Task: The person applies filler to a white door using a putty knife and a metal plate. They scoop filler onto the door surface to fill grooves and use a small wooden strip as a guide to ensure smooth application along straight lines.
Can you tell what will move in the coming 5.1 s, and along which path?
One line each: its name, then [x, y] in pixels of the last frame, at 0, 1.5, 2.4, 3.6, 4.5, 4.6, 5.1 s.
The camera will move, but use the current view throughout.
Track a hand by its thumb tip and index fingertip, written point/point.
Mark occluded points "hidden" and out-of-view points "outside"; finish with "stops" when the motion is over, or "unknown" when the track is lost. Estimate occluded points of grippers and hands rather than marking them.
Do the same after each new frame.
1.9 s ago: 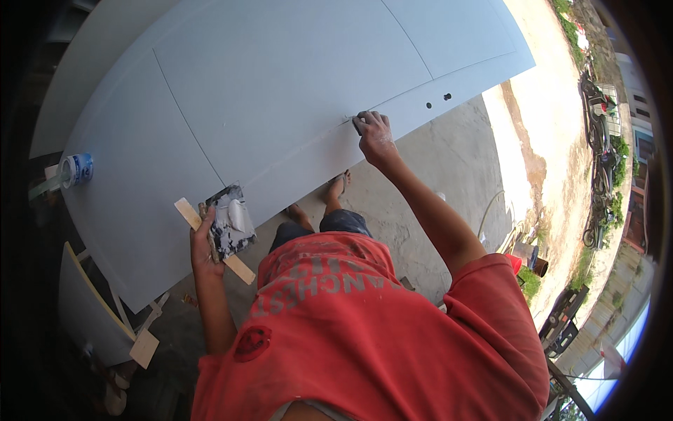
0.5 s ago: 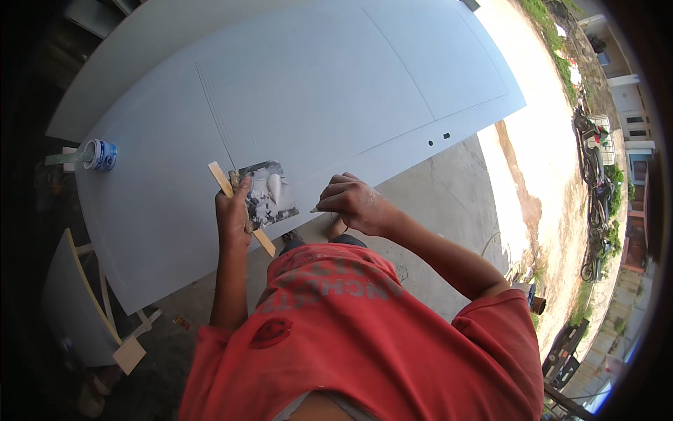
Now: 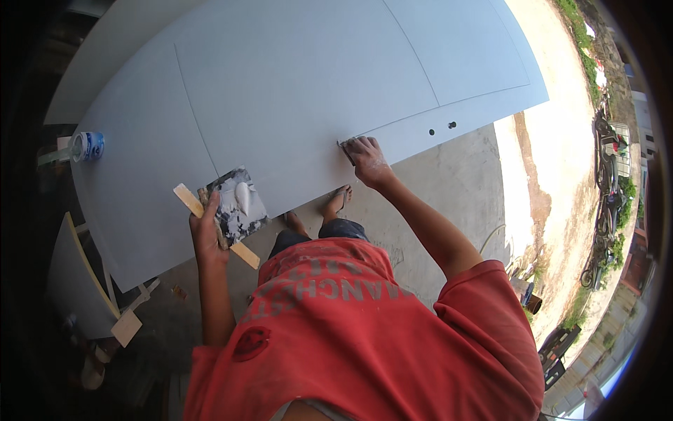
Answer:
wide metal plate with filler: [237, 207] [246, 202] [271, 166] [282, 196] [285, 174] [291, 164] [291, 153]
small putty knife blade: [346, 148] [351, 146] [290, 185] [384, 135] [361, 146] [357, 143] [312, 174]
small wooden strip: [217, 226] [226, 219] [240, 172] [264, 220] [260, 191] [261, 177] [263, 163]
left hand: [214, 191]/[216, 191] [229, 186]/[233, 183] [255, 141]/[257, 150] [262, 181]/[261, 178] [267, 155]/[268, 156] [270, 142]/[272, 146] [275, 128]/[278, 136]
right hand: [357, 161]/[346, 148] [349, 156]/[352, 158] [318, 207]/[290, 185] [393, 148]/[382, 130] [362, 157]/[363, 156] [362, 151]/[351, 141] [342, 189]/[313, 169]

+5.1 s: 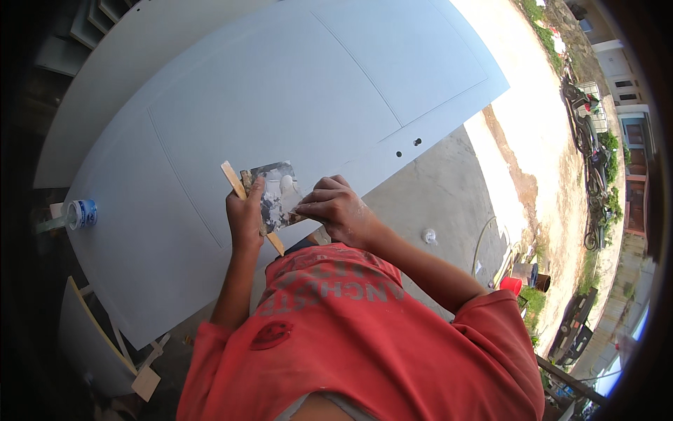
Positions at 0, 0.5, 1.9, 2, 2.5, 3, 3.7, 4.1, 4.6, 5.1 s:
wide metal plate with filler: [277, 196] [251, 214] [281, 215] [282, 216] [281, 209] [302, 172] [351, 266] [410, 304] [412, 270] [370, 314]
small putty knife blade: [299, 213] [382, 152] [398, 134] [393, 137] [368, 168] [318, 156] [376, 207] [377, 263] hidden hidden
small wooden strip: [253, 208] [234, 233] [268, 235] [269, 236] [263, 224] [291, 192] [361, 290] [419, 307] [421, 283] [417, 233]
left hand: [259, 176]/[263, 182] [231, 200]/[231, 201] [261, 203]/[261, 202] [261, 204]/[261, 203] [262, 194]/[263, 194] [286, 151]/[301, 147] [332, 295]/[316, 281] [400, 326]/[380, 315] [413, 301]/[392, 292] [379, 341]/[356, 329]
right hand: [327, 221]/[298, 208] [390, 160]/[377, 147] [402, 145]/[394, 136] [395, 145]/[392, 142] [371, 176]/[370, 174] [342, 178]/[317, 164] [390, 198]/[385, 212] [389, 248]/[386, 256] [433, 254]/[410, 260] [430, 220]/[420, 225]

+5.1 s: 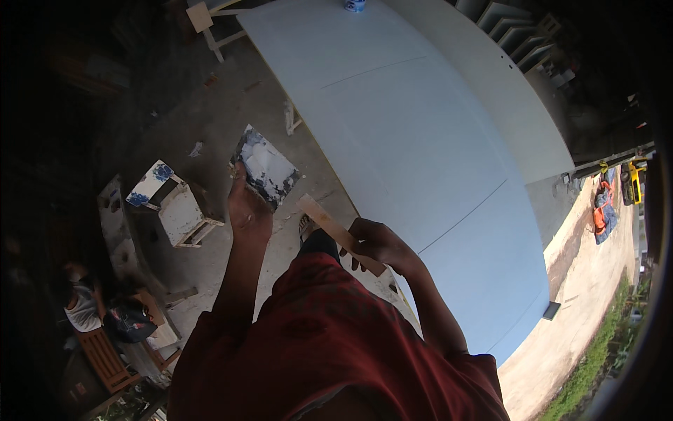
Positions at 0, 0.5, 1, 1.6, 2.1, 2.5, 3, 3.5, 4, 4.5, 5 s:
wide metal plate with filler: [267, 167] [261, 187] [255, 175] [267, 181] [307, 234] [333, 262] [358, 269] [375, 268] [400, 261] [379, 249] [374, 254]
small wooden strip: [341, 235] [354, 140] [337, 106] [345, 122] [366, 156] [387, 196] [409, 241] [431, 274] [429, 285] [407, 281] [405, 288]
left hand: [236, 168]/[253, 153] [242, 175]/[237, 172] [240, 164]/[239, 160] [250, 167]/[250, 165] [290, 225]/[282, 217] [317, 255]/[306, 242] [343, 259]/[333, 244] [366, 256]/[368, 254] [390, 248]/[390, 246] [360, 245]/[356, 241] [359, 247]/[357, 243]
right hand: [355, 247]/[348, 240] [359, 152]/[354, 142] [345, 112]/[338, 106] [355, 127]/[346, 121] [377, 163]/[366, 155] [399, 205]/[389, 196] [426, 255]/[413, 240] [446, 285]/[435, 272] [438, 295]/[429, 281] [420, 297]/[408, 278] [417, 297]/[408, 288]

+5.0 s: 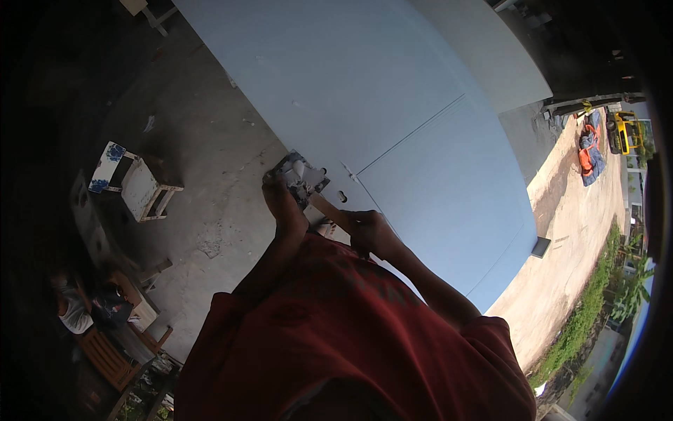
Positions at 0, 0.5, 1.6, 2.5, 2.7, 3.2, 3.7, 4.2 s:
wide metal plate with filler: [300, 180] [282, 182] [287, 196] [269, 192] [258, 180] [228, 140] [204, 130] [194, 136]
small putty knife blade: hidden hidden [367, 196] [340, 151] [325, 132] [293, 98] [266, 61] [249, 43]
small wooden strip: [336, 216] [360, 216] stops
left hand: [278, 174]/[280, 171] [259, 177]/[268, 169] [259, 187]/[276, 178] [239, 187]/[256, 180] [229, 178]/[246, 170] [203, 136]/[219, 130] [179, 129]/[199, 125] [172, 137]/[190, 131]
right hand: [350, 225]/[341, 215] [367, 224]/[355, 212] [372, 198]/[371, 205] [342, 162]/[347, 165] [323, 139]/[330, 142] [296, 93]/[297, 102] [271, 54]/[272, 63] [250, 38]/[251, 44]

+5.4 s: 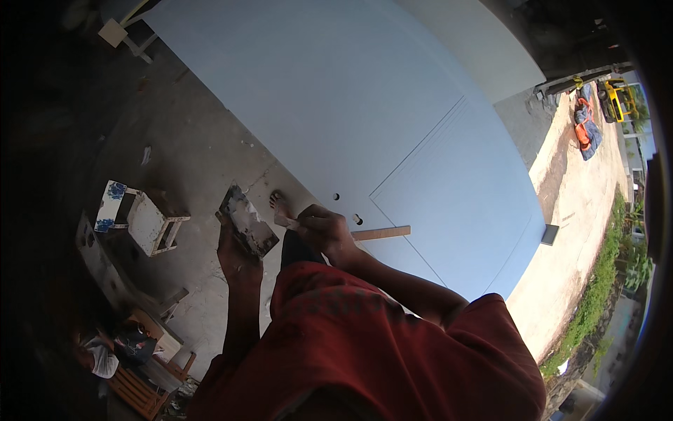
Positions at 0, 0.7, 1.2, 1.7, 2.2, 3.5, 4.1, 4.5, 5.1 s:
wide metal plate with filler: [248, 222] [334, 294] [349, 311] [343, 302] [333, 292] [321, 320] [325, 315] [324, 317] [351, 337]
small putty knife blade: [290, 223] [384, 293] [382, 284] [374, 285] [361, 285] [372, 311] [358, 318] [350, 318] [375, 323]
left hand: [221, 218]/[235, 203] [308, 317]/[302, 289] [326, 315]/[324, 302] [319, 295]/[324, 288] [314, 302]/[315, 289] [287, 331]/[292, 317] [307, 334]/[301, 318] [304, 337]/[300, 321] [323, 338]/[333, 320]
right hand: [304, 230]/[294, 218] [387, 291]/[385, 293] [381, 285]/[374, 280] [377, 289]/[365, 283] [364, 279]/[359, 277] [386, 313]/[374, 316] [375, 323]/[361, 320] [369, 323]/[352, 322] [391, 331]/[377, 338]

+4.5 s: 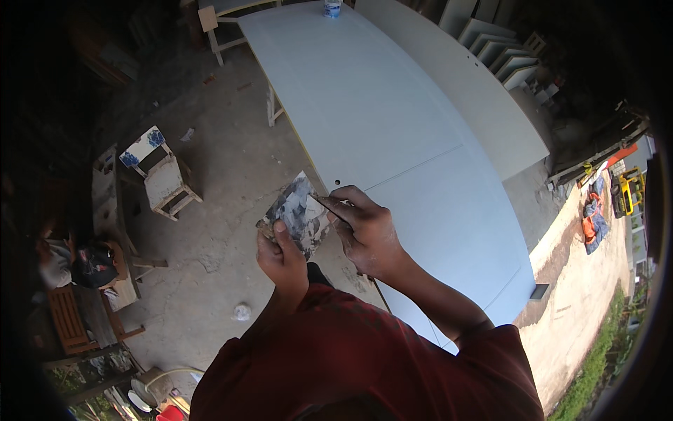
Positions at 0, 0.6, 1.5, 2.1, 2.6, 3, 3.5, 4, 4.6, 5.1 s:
wide metal plate with filler: [299, 215] [315, 253] [311, 222] [327, 242] [337, 226] [296, 198] [306, 180] [317, 179] [322, 172] [317, 148]
small putty knife blade: [322, 201] [341, 243] [340, 229] [352, 241] [358, 232] [376, 242] [356, 244] [357, 249] [340, 180] [362, 215]
left hand: [274, 221]/[276, 217] [289, 232]/[305, 229] [291, 231]/[295, 239] [306, 221]/[329, 216] [303, 202]/[318, 196] [283, 184]/[293, 179] [306, 163]/[313, 170] [319, 163]/[326, 171] [335, 157]/[336, 164] [323, 132]/[327, 136]
right hand: [337, 222]/[323, 202] [355, 270]/[339, 252] [346, 250]/[338, 229] [369, 263]/[351, 243] [366, 231]/[357, 235] [379, 248]/[374, 246] [352, 246]/[351, 238] [355, 255]/[360, 250] [329, 202]/[335, 179] [366, 228]/[360, 226]

